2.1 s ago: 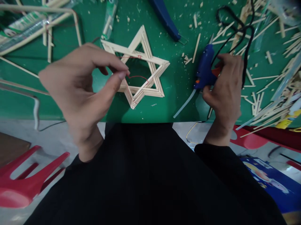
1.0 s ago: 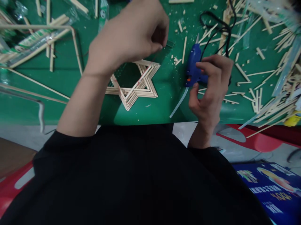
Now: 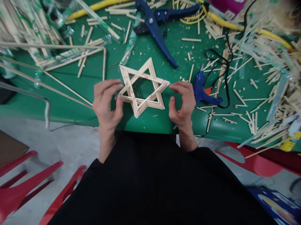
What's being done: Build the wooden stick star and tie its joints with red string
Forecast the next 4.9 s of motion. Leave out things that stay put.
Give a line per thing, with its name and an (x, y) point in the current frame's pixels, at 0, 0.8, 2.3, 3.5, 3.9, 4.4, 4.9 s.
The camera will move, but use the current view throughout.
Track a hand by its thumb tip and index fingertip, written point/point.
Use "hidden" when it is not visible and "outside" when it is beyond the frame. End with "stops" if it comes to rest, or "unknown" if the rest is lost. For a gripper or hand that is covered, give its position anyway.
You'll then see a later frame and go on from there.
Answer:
left hand: (120, 94)/(124, 87) (127, 105)/(132, 90) (127, 105)/(136, 94) (135, 91)/(138, 89) (135, 86)/(136, 83) (129, 82)/(132, 78) (140, 77)/(136, 75)
right hand: (174, 97)/(166, 84) (175, 96)/(170, 89) (147, 100)/(141, 79) (126, 65)/(131, 77) (125, 76)/(132, 72) (138, 71)/(131, 74) (137, 68)/(138, 77)

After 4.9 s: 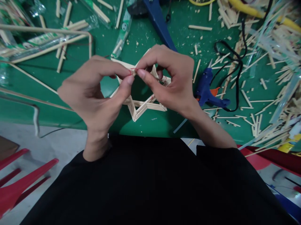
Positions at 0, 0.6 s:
thin red string: (134, 73) (145, 65)
left hand: (135, 78)/(130, 74) (142, 67)/(142, 67)
right hand: (132, 65)/(133, 76) (149, 53)/(139, 71)

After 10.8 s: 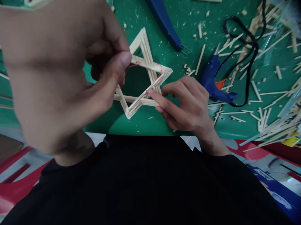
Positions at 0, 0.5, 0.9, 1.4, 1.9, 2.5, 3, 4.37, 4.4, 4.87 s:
thin red string: hidden hidden hidden (126, 61) (130, 56) (127, 59) (130, 59) (127, 67) (127, 68) (142, 70)

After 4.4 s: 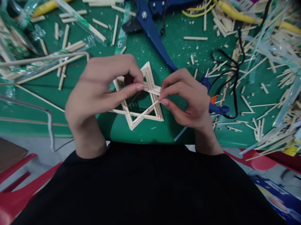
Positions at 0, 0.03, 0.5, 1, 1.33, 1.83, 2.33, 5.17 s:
thin red string: (138, 94) (138, 95) (149, 96) (148, 98) (147, 99) (135, 96) (137, 93) (140, 94)
left hand: (143, 84)/(141, 91) (143, 84)/(140, 91) (147, 94)/(144, 100) (147, 97)/(145, 103) (148, 96)/(144, 103) (141, 85)/(140, 94) (129, 136)/(141, 72) unknown
right hand: (161, 98)/(158, 101) (159, 98)/(157, 102) (152, 95)/(154, 101) (147, 88)/(151, 97) (149, 88)/(153, 98) (147, 90)/(146, 98) (143, 92)/(146, 85) (132, 93)/(129, 71)

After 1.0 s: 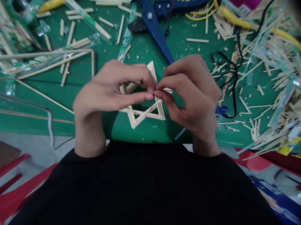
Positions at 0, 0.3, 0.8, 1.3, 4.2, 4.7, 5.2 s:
thin red string: (154, 94) (153, 96) (142, 92) (146, 89) (146, 91) (148, 93) (145, 96)
left hand: (153, 93)/(151, 99) (154, 93)/(150, 100) (148, 82)/(147, 90) (136, 131)/(152, 67) unknown
right hand: (154, 84)/(156, 94) (156, 84)/(160, 94) (154, 86)/(152, 94) (150, 88)/(156, 80) (139, 89)/(136, 67) (136, 91)/(136, 92) (129, 93)/(142, 103)

